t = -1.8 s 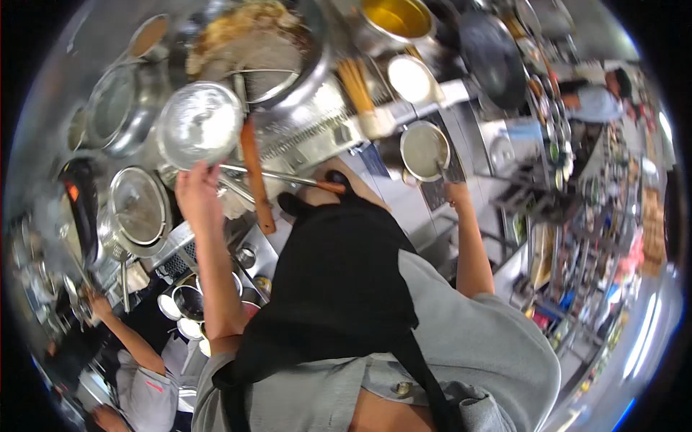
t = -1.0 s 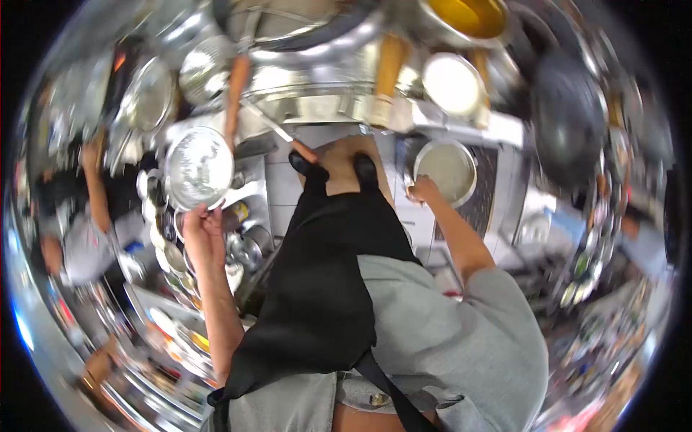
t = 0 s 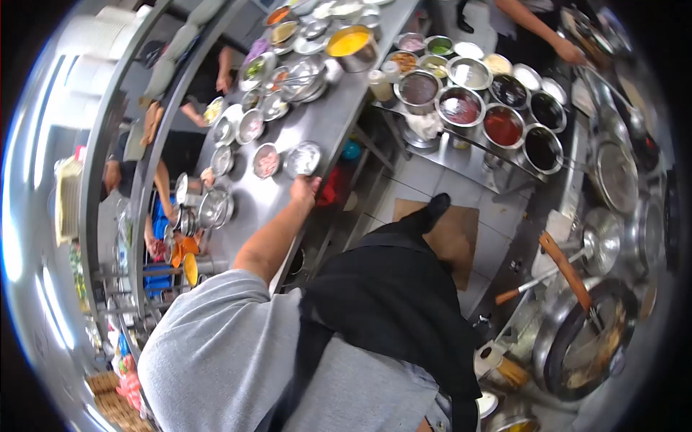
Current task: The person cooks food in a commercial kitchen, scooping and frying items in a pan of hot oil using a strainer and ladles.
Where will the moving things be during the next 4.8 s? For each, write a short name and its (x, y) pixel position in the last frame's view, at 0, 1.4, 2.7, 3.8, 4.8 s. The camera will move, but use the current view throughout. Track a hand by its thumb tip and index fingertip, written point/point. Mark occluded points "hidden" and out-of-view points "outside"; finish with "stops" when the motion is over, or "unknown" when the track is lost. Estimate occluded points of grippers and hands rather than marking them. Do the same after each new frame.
left hand: (304, 172)/(309, 173) (405, 134)/(400, 138) (486, 198)/(485, 193) (563, 283)/(576, 275) (547, 312)/(529, 311)
right hand: (458, 327)/(459, 326) (448, 320)/(449, 327) (438, 318)/(436, 322) (502, 352)/(492, 359) (468, 326)/(477, 325)

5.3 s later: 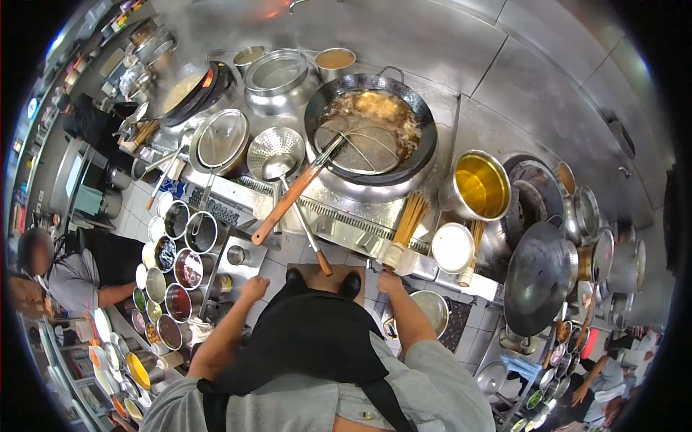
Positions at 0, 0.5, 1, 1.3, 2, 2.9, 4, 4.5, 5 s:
wire skimmer with wooden handle: (324, 157) (324, 157) (324, 157) (324, 157) (324, 157) (317, 160) (270, 146) (270, 146) (278, 146)
left hand: (269, 281)/(264, 287) (300, 290)/(295, 288) (293, 287)/(292, 289) (274, 293)/(272, 295) (248, 245)/(239, 234) (269, 244)/(263, 244) (269, 268)/(267, 267) (250, 275)/(249, 275) (272, 225)/(268, 218)
right hand: (381, 285)/(382, 277) (379, 285)/(385, 269) (373, 309)/(376, 305) (361, 334)/(361, 334) (354, 343)/(355, 342) (391, 263)/(394, 262) outside/(44, 327) (222, 297)/(183, 294) (316, 251)/(323, 246)

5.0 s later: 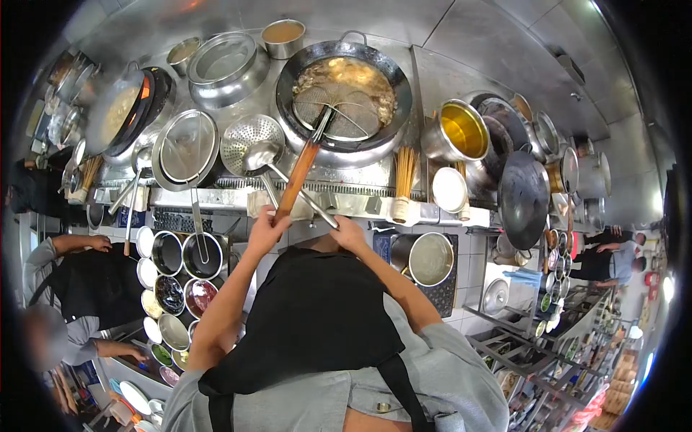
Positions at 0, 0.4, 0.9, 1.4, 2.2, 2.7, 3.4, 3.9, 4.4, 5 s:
long steel ladle: (297, 190) (376, 219) (399, 139) (368, 114) (372, 115) (382, 113) (370, 121) (405, 231) (307, 208) (308, 208)
left hand: (288, 220)/(277, 214) (280, 223)/(270, 217) (290, 225)/(278, 219) (284, 247)/(278, 248) (278, 262)/(272, 263) (283, 263)/(279, 263) (289, 281)/(284, 285) (317, 311)/(314, 301) unknown
right hand: (332, 230)/(335, 223) (411, 276)/(413, 271) (403, 195)/(402, 192) (380, 156)/(381, 155) (386, 156)/(389, 159) (382, 153)/(382, 154) (379, 170)/(381, 168) (409, 288)/(413, 288) (336, 243)/(340, 238) (419, 305)/(421, 305)

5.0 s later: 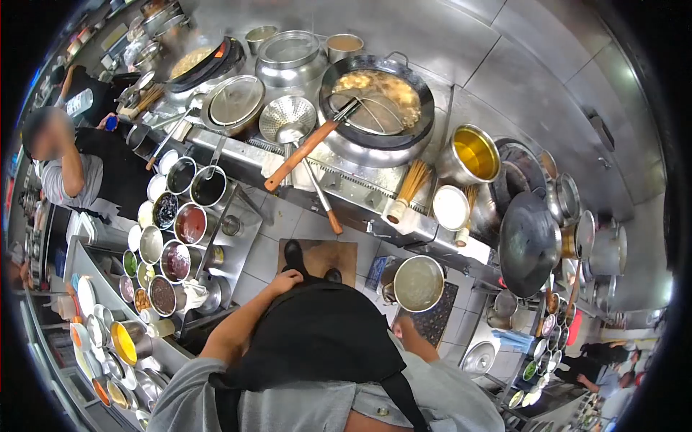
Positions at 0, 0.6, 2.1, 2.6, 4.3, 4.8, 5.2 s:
wire skimmer with wooden handle: (336, 120) (336, 120) (336, 120) (336, 120) (336, 120) (344, 122) (342, 97)
left hand: (303, 279)/(301, 278) (301, 270)/(298, 269) outside/(164, 46) (315, 101)/(340, 153) (322, 185)/(315, 179) (295, 178)/(290, 172) (300, 156)/(297, 153)
right hand: (393, 330)/(395, 331) (375, 290)/(374, 291) (357, 301)/(357, 300) (369, 267)/(366, 268) (371, 260)/(368, 261) (369, 272)/(371, 273) (367, 261)/(368, 258)

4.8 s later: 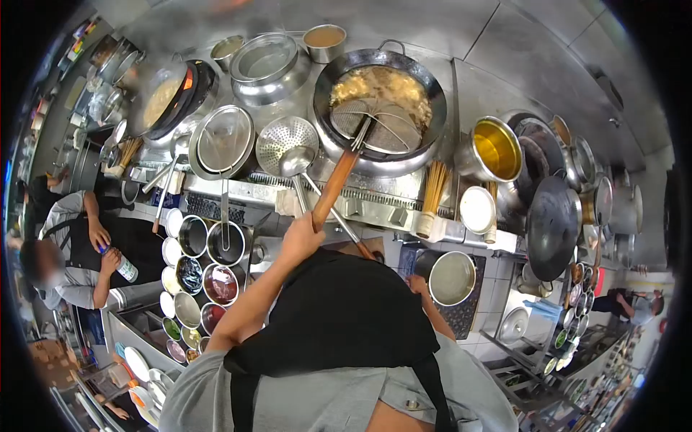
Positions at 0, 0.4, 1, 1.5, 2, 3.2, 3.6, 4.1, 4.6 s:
wire skimmer with wooden handle: (355, 148) (347, 123) (347, 144) stops
long steel ladle: (323, 199) (323, 199) (334, 199) (446, 210) (393, 121) (454, 198) (446, 206) (401, 145) (460, 212)
left hand: (319, 230)/(311, 224) (319, 210)/(315, 206) (308, 220)/(300, 211) (305, 222)/(298, 210) (309, 229)/(301, 217) (323, 270)/(319, 267) (235, 237)/(233, 233) outside outside
right hand: (404, 280)/(406, 280) (400, 270)/(401, 266) (370, 245)/(377, 242) (467, 297)/(465, 291) (409, 168)/(411, 170) (435, 260)/(437, 261) (424, 270)/(425, 269) (394, 228)/(394, 220) (439, 273)/(440, 265)

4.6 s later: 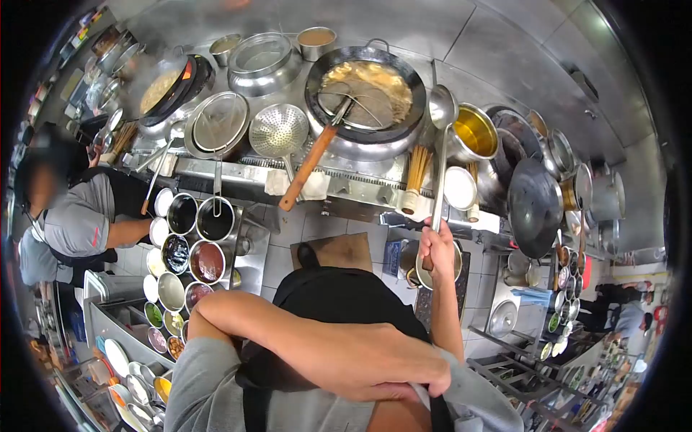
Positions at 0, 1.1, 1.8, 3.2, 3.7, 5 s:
long steel ladle: (441, 170) (333, 186) (308, 173) stops
fine mesh strainer with metal handle: (221, 122) (221, 122) (231, 108) (417, 88) (434, 124) (440, 81)
left hand: (411, 406)/(430, 391) (436, 421)/(442, 414) (233, 181)/(234, 190) (367, 305)/(398, 289) (371, 269)/(401, 267) (383, 228)/(386, 220)
right hand: (427, 230)/(427, 222) (360, 233)/(363, 226) (324, 212)/(325, 209) (422, 144)/(420, 146) (431, 139)/(425, 139) (445, 127)/(443, 135)

